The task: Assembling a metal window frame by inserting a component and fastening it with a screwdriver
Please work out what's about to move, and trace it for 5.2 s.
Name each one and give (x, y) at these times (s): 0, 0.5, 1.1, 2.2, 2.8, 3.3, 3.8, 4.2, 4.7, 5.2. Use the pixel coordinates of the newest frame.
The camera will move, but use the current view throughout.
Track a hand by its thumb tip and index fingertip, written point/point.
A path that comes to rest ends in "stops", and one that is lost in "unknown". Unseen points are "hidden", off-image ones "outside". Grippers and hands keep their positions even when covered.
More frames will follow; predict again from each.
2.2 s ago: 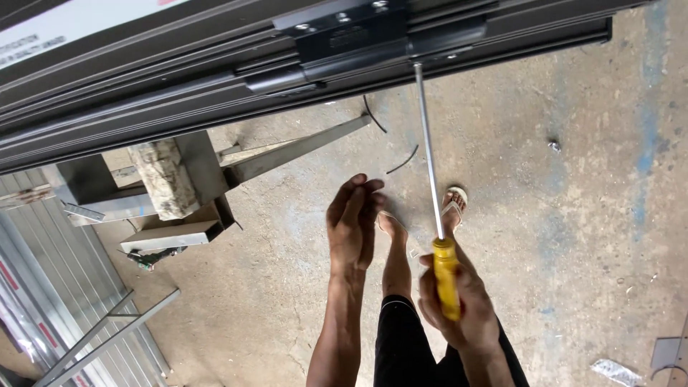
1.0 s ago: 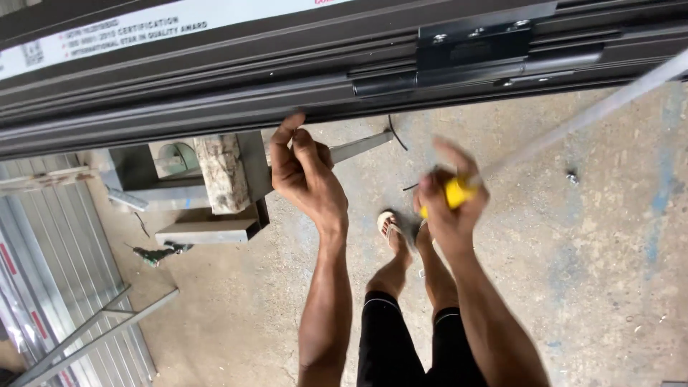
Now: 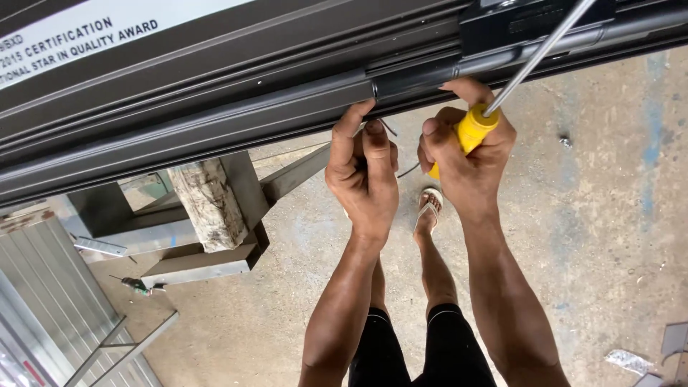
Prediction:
yellow and red handled screwdriver: (479, 121) (475, 279) (448, 312) (438, 292) (438, 301) (440, 288) (428, 288) (416, 287) (432, 291) (436, 281)
left hand: (373, 129)/(375, 102) (372, 192)/(379, 169) (424, 188)/(429, 169) (416, 139)/(404, 111) (433, 199)/(433, 214) (437, 182)/(418, 198) (422, 181)/(416, 184) (413, 167)/(409, 183) (415, 160)/(409, 179) (409, 155)/(418, 171)
right hand: (425, 123)/(437, 87) (460, 290)/(475, 257) (442, 330)/(458, 299) (426, 305)/(446, 270) (440, 325)/(422, 320) (440, 312)/(432, 299) (425, 308)/(413, 305) (418, 315)/(413, 314) (452, 317)/(416, 312) (422, 296)/(453, 278)

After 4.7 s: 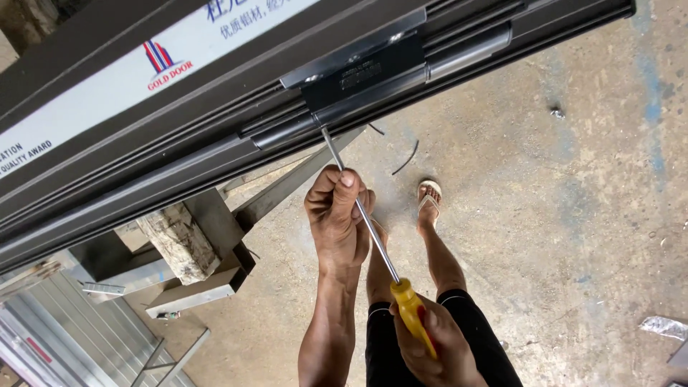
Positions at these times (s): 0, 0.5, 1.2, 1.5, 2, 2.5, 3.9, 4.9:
yellow and red handled screwdriver: (403, 291) (404, 282) (433, 324) (429, 323) (431, 315) (388, 310) (391, 294) (404, 289)
left hand: (349, 179)/(350, 196) (343, 175)/(358, 187) (332, 211)/(344, 204) (314, 199)/(326, 184) (334, 202)/(337, 216) (306, 173)/(307, 156) (343, 205)/(344, 208) (344, 249)/(343, 242)
right hand: (421, 315)/(391, 313) (394, 298)/(417, 278) (430, 343)/(438, 315) (427, 344)/(435, 314) (427, 330)/(439, 305) (382, 330)/(396, 299) (399, 301)/(389, 337) (421, 309)/(388, 300)

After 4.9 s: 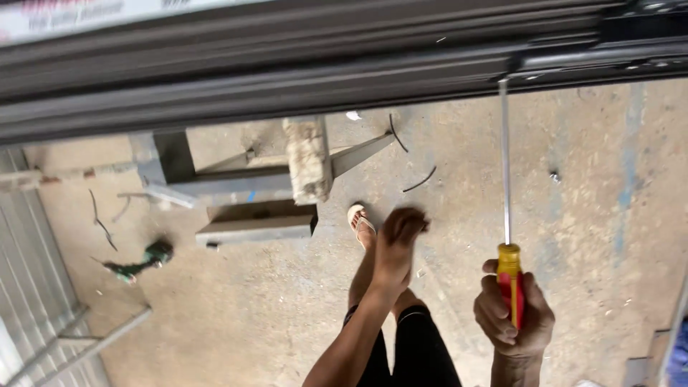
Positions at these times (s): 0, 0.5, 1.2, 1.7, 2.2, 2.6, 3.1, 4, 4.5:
yellow and red handled screwdriver: (509, 258) (348, 305) (170, 358) (113, 196) (64, 176) (25, 184) (33, 219) (34, 182) (97, 266)
left hand: (423, 220)/(422, 214) (318, 298)/(325, 291) (74, 328)/(88, 320) outside/(21, 263) (26, 259)/(45, 256) outside outside outside (36, 201)/(41, 196)

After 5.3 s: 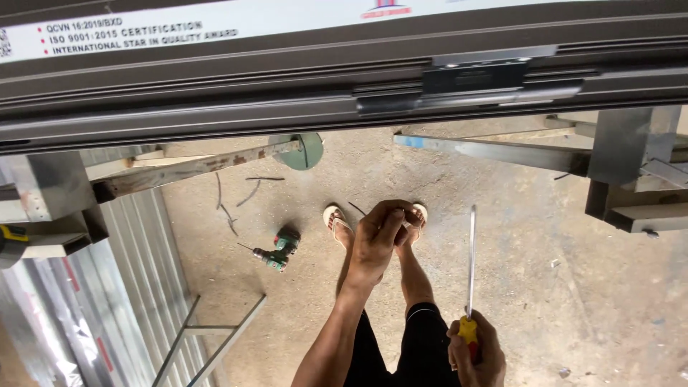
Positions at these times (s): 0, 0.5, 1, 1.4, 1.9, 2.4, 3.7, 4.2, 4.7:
yellow and red handled screwdriver: (468, 327) (443, 331) (466, 328) (486, 297) (488, 279) (463, 279) (456, 287) (438, 292) (429, 294)
left hand: (402, 211)/(412, 209) (411, 203)/(410, 216) (475, 177)/(489, 183) (509, 139)/(521, 144) (500, 131)/(498, 145) (481, 176)/(479, 184) (425, 151)/(417, 140) outside outside/(438, 34)
right hand: (456, 336)/(468, 311) (435, 343)/(449, 315) (454, 341)/(460, 319) (474, 316)/(503, 300) (480, 303)/(506, 282) (452, 310)/(485, 292) (469, 308)/(452, 299) (452, 305)/(421, 294) (436, 303)/(426, 294)

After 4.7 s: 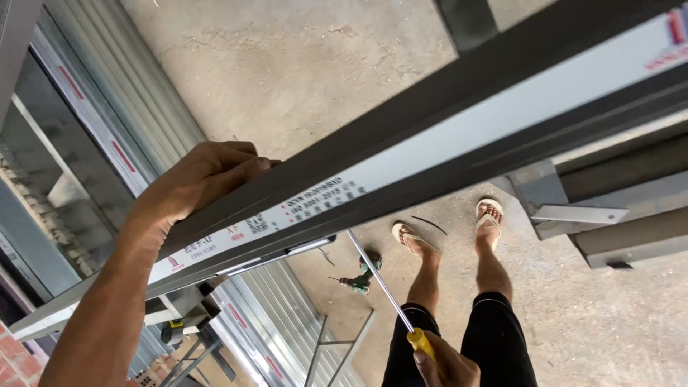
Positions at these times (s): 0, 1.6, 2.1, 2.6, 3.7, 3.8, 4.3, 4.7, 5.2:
yellow and red handled screwdriver: (417, 339) hidden hidden (429, 331) (421, 332) stops
left hand: (266, 163)/(273, 188) (344, 225)/(344, 225) (344, 231)/(342, 234) (336, 229)/(341, 235) (329, 235)/(343, 235) (330, 236)/(346, 234) (370, 248)/(395, 261) (375, 249)/(392, 256) (369, 239)/(387, 244)

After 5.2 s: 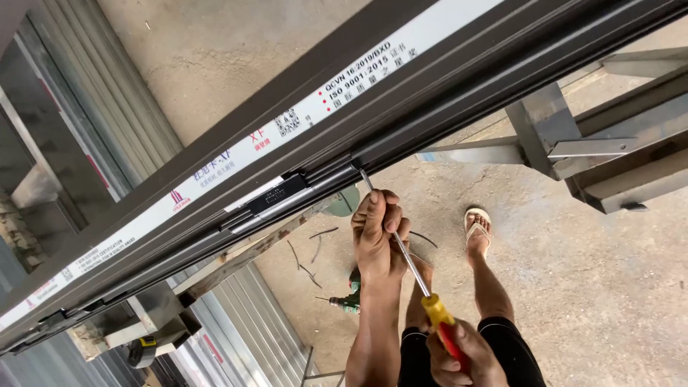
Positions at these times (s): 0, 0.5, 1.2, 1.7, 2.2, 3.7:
yellow and red handled screwdriver: (433, 306) (431, 308) (436, 300) (442, 300) (470, 338) (481, 346)
left hand: (375, 198)/(394, 202) (371, 197)/(388, 201) (371, 190)/(392, 185) (364, 191)/(391, 184) (386, 254)/(390, 239) (367, 235)/(370, 237)
right hand: (454, 328)/(426, 336) (440, 331)/(418, 330) (434, 317)/(446, 285) (438, 320)/(455, 297) (473, 360)/(473, 329) (475, 361)/(491, 343)

